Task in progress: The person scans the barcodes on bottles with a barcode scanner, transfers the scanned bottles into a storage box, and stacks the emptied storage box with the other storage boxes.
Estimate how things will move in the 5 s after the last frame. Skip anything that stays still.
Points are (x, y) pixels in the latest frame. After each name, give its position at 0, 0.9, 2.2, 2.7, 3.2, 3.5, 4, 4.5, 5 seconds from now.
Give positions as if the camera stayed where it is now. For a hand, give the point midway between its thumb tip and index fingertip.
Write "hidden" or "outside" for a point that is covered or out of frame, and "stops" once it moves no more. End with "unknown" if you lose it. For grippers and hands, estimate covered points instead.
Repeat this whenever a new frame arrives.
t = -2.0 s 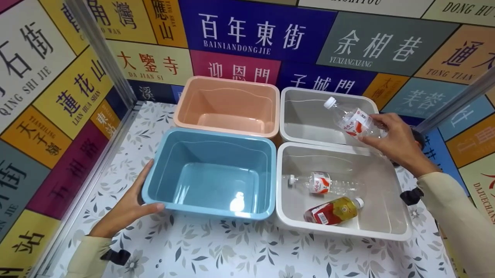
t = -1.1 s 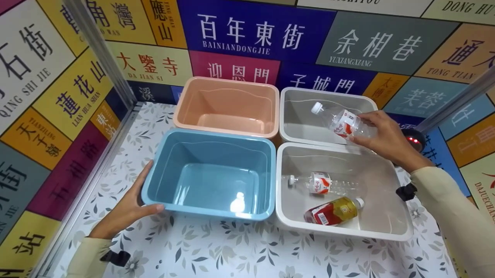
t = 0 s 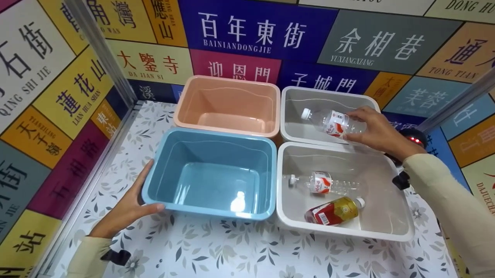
clear water bottle with red and white label: (333, 124) (326, 128) (320, 132) (320, 132) (317, 134) (317, 135) (314, 131) (317, 129) (317, 129)
right hand: (348, 124) (340, 127) (336, 131) (334, 132) (333, 133) (332, 133) (331, 131) (333, 128) (333, 127)

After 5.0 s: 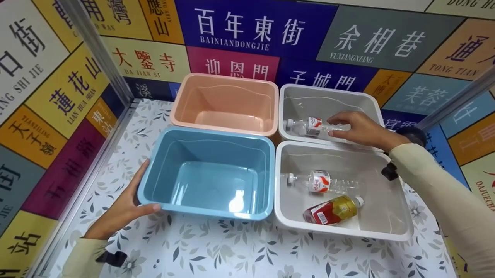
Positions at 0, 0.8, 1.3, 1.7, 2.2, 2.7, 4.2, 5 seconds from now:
right hand: (332, 126) (333, 130) (337, 131) (339, 134) (340, 138) (335, 145) (328, 165) (330, 170)

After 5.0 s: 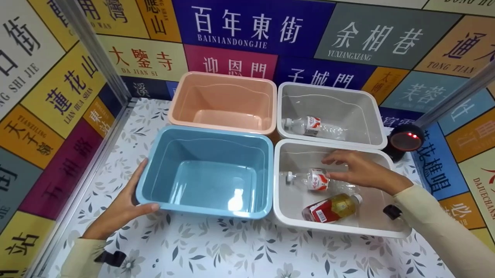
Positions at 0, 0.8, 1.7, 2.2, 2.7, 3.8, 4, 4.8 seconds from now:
clear water bottle with red and white label: (321, 180) (321, 180) (321, 180) (321, 187) (320, 185) (321, 181) (322, 179) (330, 171)
right hand: (328, 168) (330, 173) (330, 176) (328, 181) (326, 183) (328, 177) (329, 176) (342, 169)

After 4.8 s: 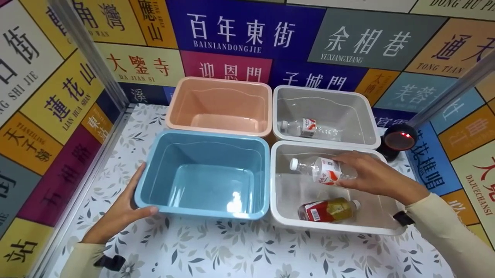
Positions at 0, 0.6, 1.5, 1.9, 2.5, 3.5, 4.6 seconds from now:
clear water bottle with red and white label: (326, 171) (336, 163) (355, 149) (369, 142) (381, 140) (393, 139) (402, 148)
right hand: (337, 168) (346, 162) (368, 150) (384, 145) (393, 142) (404, 141) (413, 149)

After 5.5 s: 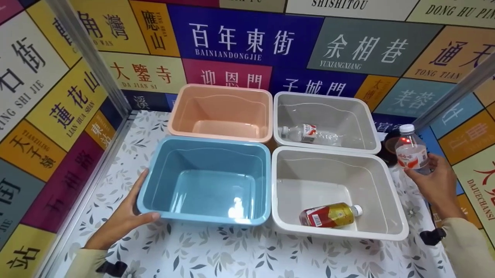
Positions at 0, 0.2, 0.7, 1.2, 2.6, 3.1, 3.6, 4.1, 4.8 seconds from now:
right hand: (422, 157) (422, 157) (418, 157) (419, 157) (409, 156) (409, 153) (413, 152) (410, 154) (412, 147)

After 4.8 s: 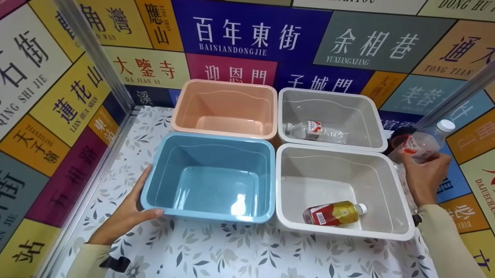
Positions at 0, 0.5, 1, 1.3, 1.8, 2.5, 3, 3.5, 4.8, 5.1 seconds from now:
clear water bottle with red and white label: (418, 147) (420, 139) (426, 136) (425, 133) (422, 130) (410, 124) (404, 123) (398, 121) (355, 122) (344, 122)
right hand: (420, 145) (424, 139) (430, 136) (432, 134) (430, 130) (418, 124) (412, 122) (407, 119) (369, 123) (360, 122)

